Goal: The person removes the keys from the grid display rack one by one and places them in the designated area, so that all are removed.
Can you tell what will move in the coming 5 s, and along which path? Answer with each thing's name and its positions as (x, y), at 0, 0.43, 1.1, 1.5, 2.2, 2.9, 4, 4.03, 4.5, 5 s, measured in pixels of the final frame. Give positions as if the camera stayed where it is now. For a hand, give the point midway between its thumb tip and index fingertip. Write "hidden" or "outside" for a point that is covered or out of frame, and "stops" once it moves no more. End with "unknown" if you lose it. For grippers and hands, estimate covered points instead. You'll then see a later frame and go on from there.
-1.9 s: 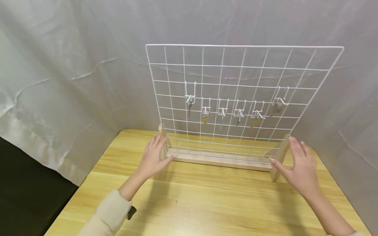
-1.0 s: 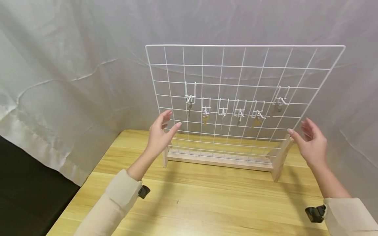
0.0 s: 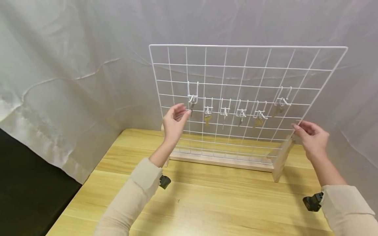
silver key on a ring: (192, 108) (192, 106) (192, 109) (193, 110) (190, 112) (186, 119) (185, 157) (185, 158) (186, 172) (185, 181)
left hand: (188, 108) (193, 107) (192, 107) (192, 108) (189, 109) (185, 119) (185, 155) (185, 156) (185, 170) (185, 179)

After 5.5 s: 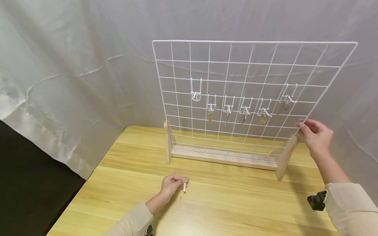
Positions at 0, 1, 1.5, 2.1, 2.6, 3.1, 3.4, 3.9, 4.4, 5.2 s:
left hand: (184, 181) (182, 181) (183, 184) (182, 183) (184, 164) (194, 148) (199, 143) (204, 128) (210, 118) (212, 115)

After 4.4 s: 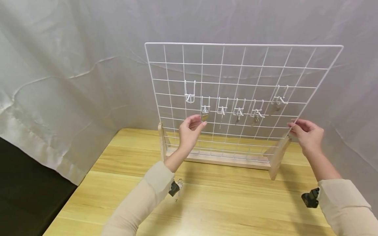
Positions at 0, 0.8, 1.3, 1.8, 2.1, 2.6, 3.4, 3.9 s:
brassy silver key on a ring: (204, 118) (205, 117) (205, 118) (204, 118) (204, 119) (203, 121) (202, 127) (199, 139)
left hand: (204, 120) (206, 117) (207, 118) (206, 118) (206, 118) (204, 119) (203, 123) (200, 136)

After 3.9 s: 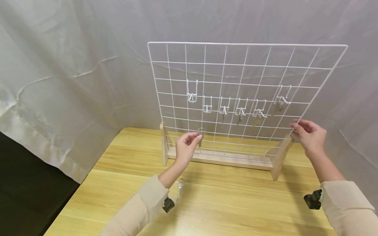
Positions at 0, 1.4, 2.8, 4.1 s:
brassy silver key on a ring: (201, 138) (197, 175) (195, 188) (196, 187)
left hand: (202, 136) (199, 171) (195, 185) (195, 173)

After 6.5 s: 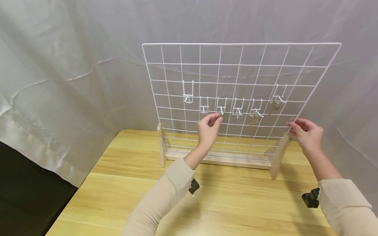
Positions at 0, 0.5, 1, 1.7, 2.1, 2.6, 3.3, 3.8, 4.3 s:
silver key on a ring: (221, 116) (224, 117) (224, 119) (224, 122) (224, 133) (220, 153) (212, 167) (209, 176) (208, 183)
left hand: (222, 117) (223, 118) (223, 119) (224, 120) (224, 132) (220, 150) (214, 165) (211, 172) (209, 180)

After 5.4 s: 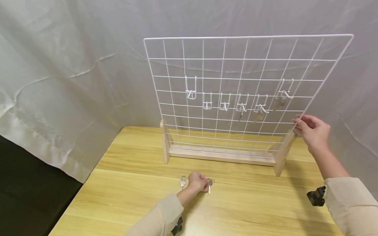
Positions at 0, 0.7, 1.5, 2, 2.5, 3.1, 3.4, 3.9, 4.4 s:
left hand: (208, 183) (208, 184) (208, 184) (210, 162) (219, 143) (227, 127) (233, 121) (241, 116) (243, 116)

